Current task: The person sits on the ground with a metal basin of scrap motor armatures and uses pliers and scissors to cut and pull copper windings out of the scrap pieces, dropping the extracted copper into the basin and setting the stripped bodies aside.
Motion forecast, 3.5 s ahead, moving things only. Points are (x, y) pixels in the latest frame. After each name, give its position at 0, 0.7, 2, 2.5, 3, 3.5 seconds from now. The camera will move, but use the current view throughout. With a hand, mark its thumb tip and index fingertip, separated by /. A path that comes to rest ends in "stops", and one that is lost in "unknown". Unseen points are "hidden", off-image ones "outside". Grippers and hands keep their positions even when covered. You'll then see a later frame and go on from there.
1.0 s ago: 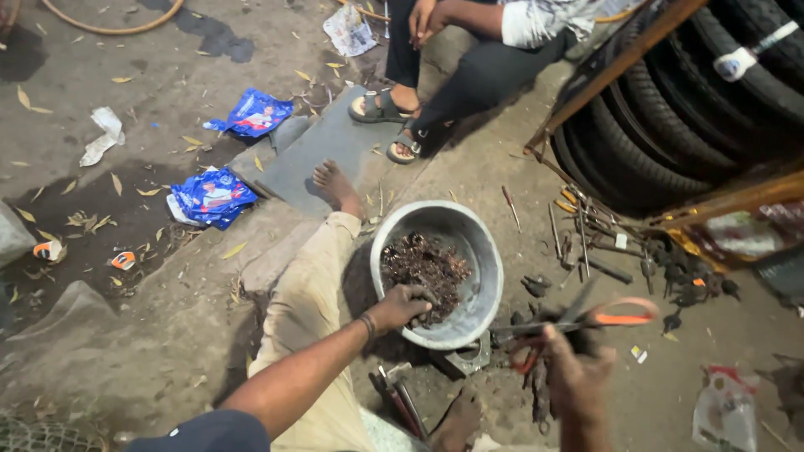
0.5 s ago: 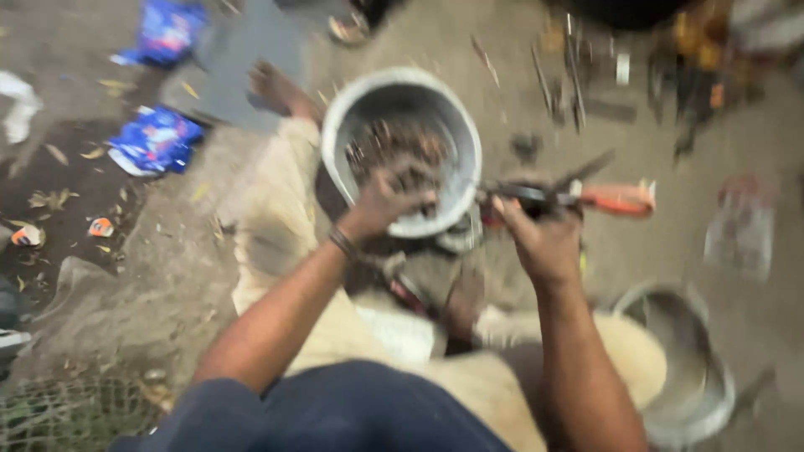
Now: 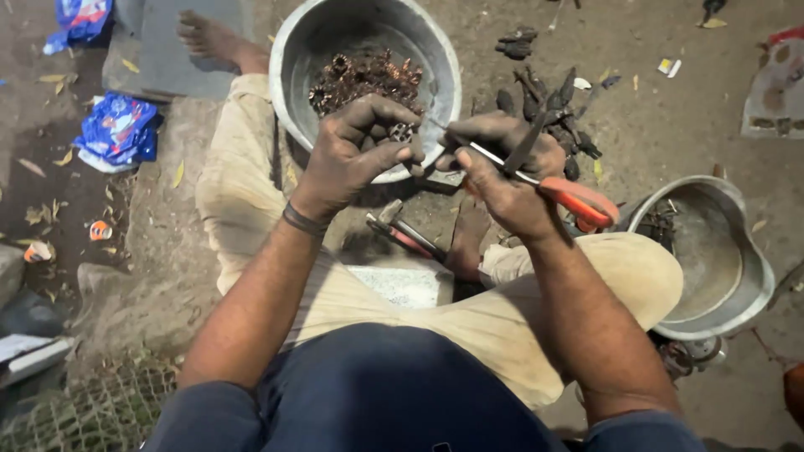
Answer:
orange-handled scissors: (521, 175) (486, 184) (452, 179) (450, 170) (451, 164) (489, 164)
small scrap motor armature: (401, 133) (390, 130) (381, 112) (380, 94) (390, 82) (391, 97)
left hand: (409, 150)/(410, 121) (394, 144)/(401, 119) (386, 119)/(395, 96) (383, 99)/(392, 81) (398, 93)/(396, 62) (400, 110)/(413, 79)
right hand: (460, 153)/(457, 128) (436, 168)/(430, 149) (423, 167)/(415, 134) (415, 133)/(408, 120) (410, 110)/(420, 105) (428, 128)/(440, 120)

